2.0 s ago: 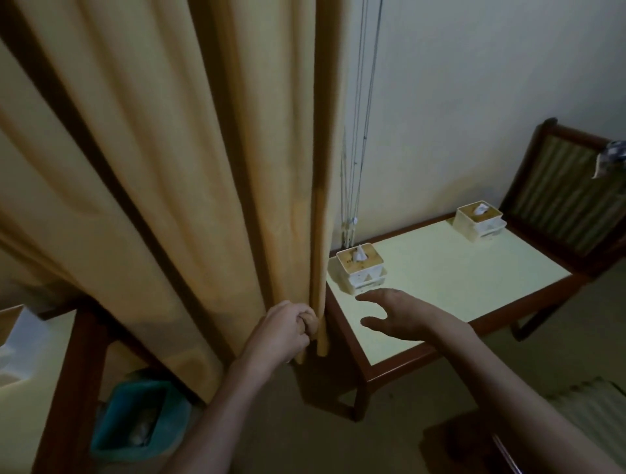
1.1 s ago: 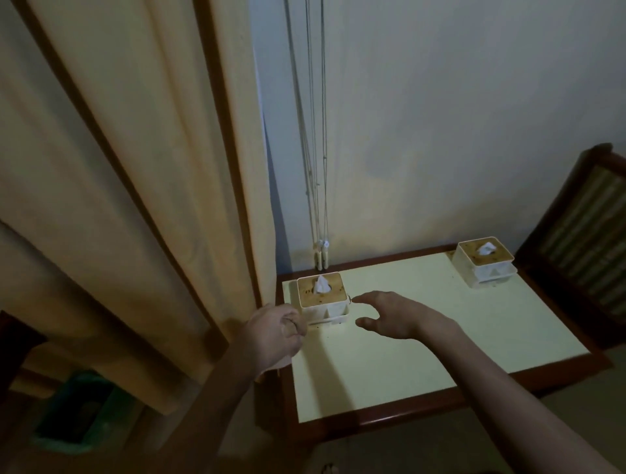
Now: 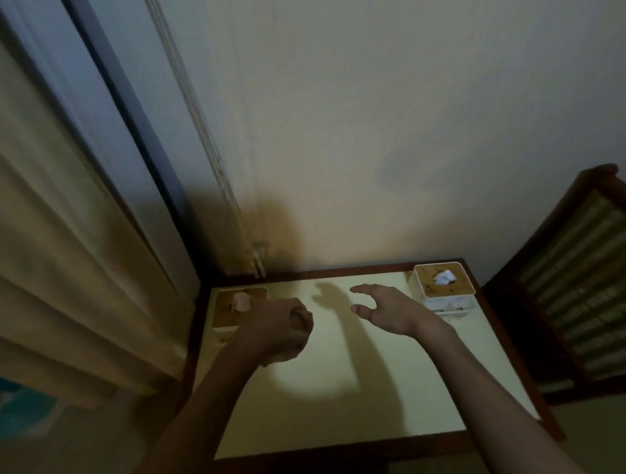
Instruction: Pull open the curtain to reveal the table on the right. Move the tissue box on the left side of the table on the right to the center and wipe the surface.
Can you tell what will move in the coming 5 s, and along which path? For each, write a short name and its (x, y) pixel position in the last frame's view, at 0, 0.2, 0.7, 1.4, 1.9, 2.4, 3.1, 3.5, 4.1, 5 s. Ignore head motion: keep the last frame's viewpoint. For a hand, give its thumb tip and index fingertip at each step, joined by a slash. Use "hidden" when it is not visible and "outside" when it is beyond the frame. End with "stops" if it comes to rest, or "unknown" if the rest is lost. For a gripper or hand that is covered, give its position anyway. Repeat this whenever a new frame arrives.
white tissue box with wooden lid: (235, 313) (235, 313) (235, 313) (235, 313) (247, 317) (309, 322) (360, 387) stops
brown cleaning cloth: (302, 323) (323, 332) (315, 376) (303, 390) (303, 390) (303, 390) (303, 390) (311, 390) (298, 374) (327, 356)
left hand: (307, 330)/(308, 315) (331, 333)/(327, 317) (319, 379)/(315, 362) (226, 339)/(214, 328) (235, 330)/(233, 320) (299, 341)/(293, 324) (359, 412)/(343, 393) (312, 396)/(304, 383) (300, 382)/(292, 370) (330, 376)/(330, 352)
right hand: (350, 305)/(349, 286) (373, 322)/(369, 305) (354, 383)/(354, 359) (287, 341)/(291, 327) (263, 328)/(264, 309) (327, 336)/(324, 318) (381, 401)/(375, 376) (385, 384)/(390, 355) (355, 375)/(351, 376) (379, 388)/(369, 349)

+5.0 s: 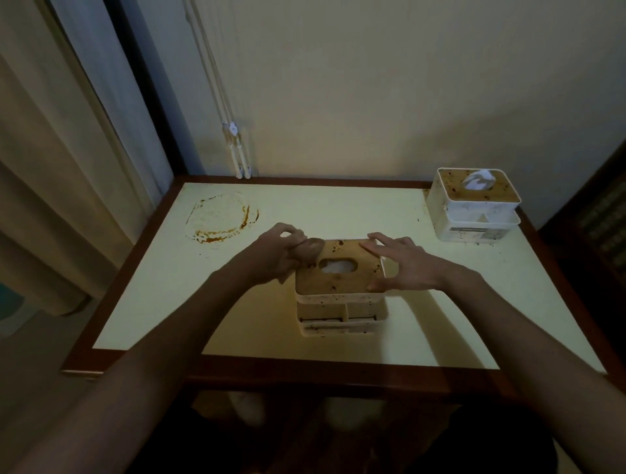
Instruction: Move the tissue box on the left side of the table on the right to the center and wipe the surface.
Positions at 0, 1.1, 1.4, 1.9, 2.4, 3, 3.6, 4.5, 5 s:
white tissue box with wooden lid: (340, 285) (336, 285) (336, 283) (322, 282) (322, 272) (326, 271) (325, 269) (326, 262) (329, 264)
brown cleaning cloth: (304, 252) (321, 244) (313, 270) (296, 253) (310, 229) (312, 286) (313, 262) (296, 235) (301, 256)
left hand: (300, 262)/(305, 235) (320, 230)/(324, 224) (323, 262)/(311, 266) (287, 248)/(291, 249) (300, 225)/(305, 222) (311, 285)/(316, 274) (311, 258)/(310, 250) (290, 232)/(293, 228) (300, 253)/(296, 250)
right hand: (367, 285)/(360, 238) (361, 289)/(358, 238) (359, 288)/(357, 238) (346, 297)/(359, 266) (342, 275)/(336, 234) (342, 280)/(337, 232) (341, 278)/(339, 230) (349, 241)/(343, 218) (351, 259)/(348, 234)

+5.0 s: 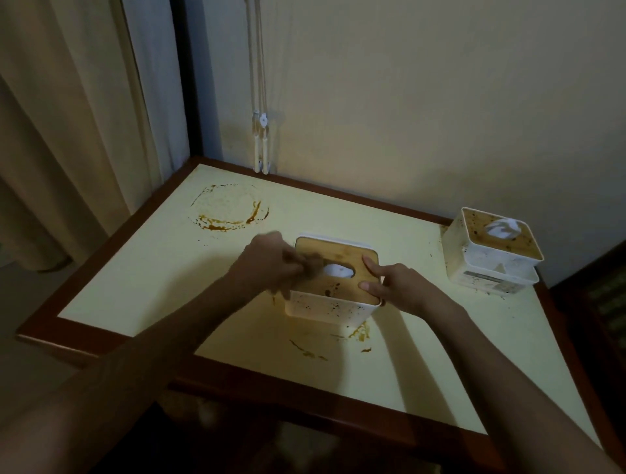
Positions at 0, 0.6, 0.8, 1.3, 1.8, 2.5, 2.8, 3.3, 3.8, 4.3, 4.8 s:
white tissue box with wooden lid: (334, 281) (333, 281) (331, 281) (324, 296) (334, 291) (335, 289) (335, 289) (346, 296) (343, 307) (348, 306) (352, 303)
brown cleaning cloth: (306, 266) (311, 248) (299, 283) (300, 246) (323, 239) (319, 249) (317, 265) (311, 277) (334, 250) (305, 296) (299, 263)
left hand: (309, 263)/(304, 259) (313, 247)/(308, 244) (295, 280)/(298, 271) (294, 245)/(299, 240) (316, 236)/(320, 230) (314, 245)/(311, 242) (314, 261)/(307, 253) (301, 270)/(307, 269) (325, 247)/(330, 243) (300, 287)/(312, 282) (294, 275)/(291, 245)
right hand: (360, 282)/(361, 254) (359, 283)/(363, 255) (357, 284)/(361, 255) (344, 314)/(349, 311) (348, 299)/(356, 249) (348, 299)/(355, 251) (348, 298)/(355, 251) (361, 304)/(372, 271) (355, 313)/(361, 265) (359, 309)/(372, 261) (322, 284)/(343, 251)

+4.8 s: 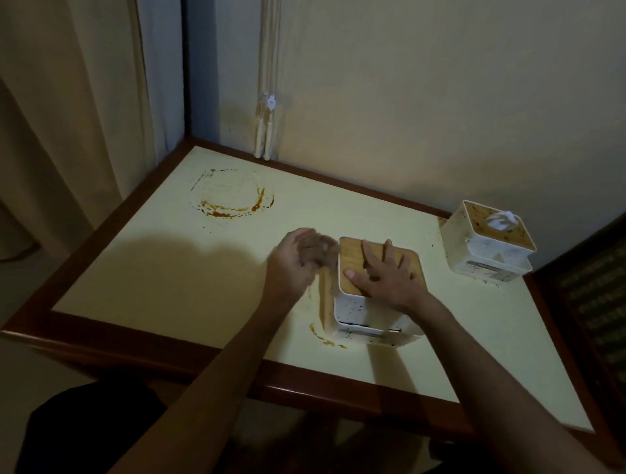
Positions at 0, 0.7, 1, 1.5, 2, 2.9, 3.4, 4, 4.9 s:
white tissue box with wooden lid: (375, 291) (385, 287) (385, 285) (386, 284) (385, 284) (384, 286) (387, 287) (374, 281) (368, 282)
brown cleaning cloth: (322, 251) (341, 244) (353, 303) (337, 271) (336, 291) (338, 321) (332, 286) (307, 294) (316, 288)
left hand: (317, 264)/(313, 233) (342, 252)/(342, 230) (352, 311)/(355, 299) (332, 276)/(336, 267) (338, 295)/(336, 286) (343, 344)/(337, 300) (327, 309)/(331, 285) (305, 293)/(299, 277) (329, 300)/(315, 277)
right hand: (347, 273)/(363, 239) (364, 274)/(371, 237) (362, 274)/(369, 237) (363, 274)/(371, 238) (362, 274)/(371, 237) (362, 273)/(370, 237) (362, 274)/(371, 238) (343, 255)/(366, 229) (369, 259)/(392, 239)

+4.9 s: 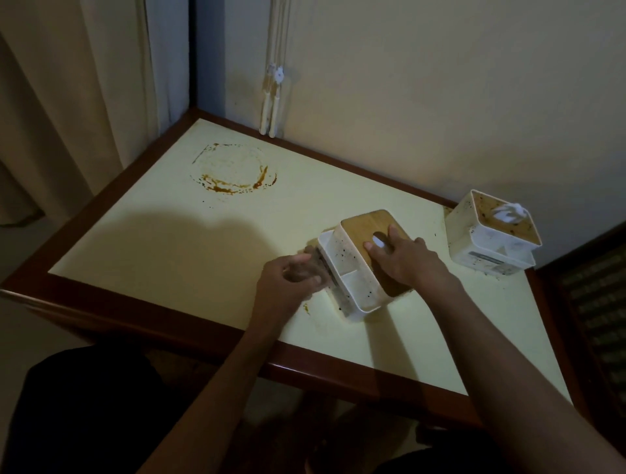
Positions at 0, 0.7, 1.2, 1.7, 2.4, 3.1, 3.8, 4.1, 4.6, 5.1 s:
brown cleaning cloth: (311, 268) (311, 254) (316, 260) (316, 254) (316, 263) (316, 247) (317, 286) (317, 287) (313, 278) (305, 259)
left hand: (322, 280)/(310, 257) (319, 265)/(315, 253) (325, 270)/(320, 249) (327, 270)/(318, 245) (331, 279)/(322, 251) (312, 258)/(317, 232) (324, 298)/(315, 266) (325, 298)/(316, 263) (323, 290)/(307, 258) (314, 271)/(301, 241)
right hand: (367, 242)/(392, 224) (367, 245)/(372, 217) (367, 245)/(373, 217) (368, 245)/(373, 216) (366, 244)/(374, 216) (368, 243)/(377, 217) (368, 235)/(386, 218) (363, 267)/(370, 217) (363, 258)/(386, 223) (360, 234)/(399, 232)

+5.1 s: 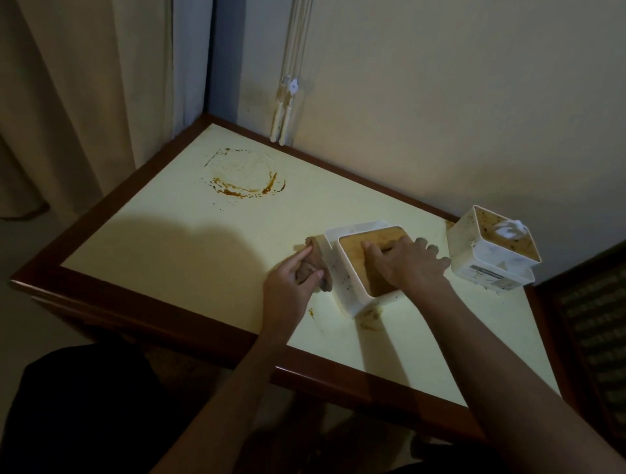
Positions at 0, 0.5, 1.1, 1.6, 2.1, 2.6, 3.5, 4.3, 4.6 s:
brown cleaning cloth: (314, 264) (333, 265) (319, 244) (318, 254) (343, 311) (300, 276) (329, 238) (327, 270) (342, 303)
left hand: (322, 276)/(310, 247) (343, 280)/(339, 256) (324, 253)/(322, 250) (323, 269)/(322, 264) (347, 328)/(350, 318) (302, 282)/(300, 273) (337, 256)/(332, 233) (337, 284)/(336, 262) (347, 310)/(343, 285)
right hand: (368, 242)/(405, 242) (371, 251)/(390, 225) (371, 253)/(387, 227) (372, 253)/(389, 226) (372, 253)/(390, 227) (386, 252)/(412, 247) (364, 258)/(360, 231) stops

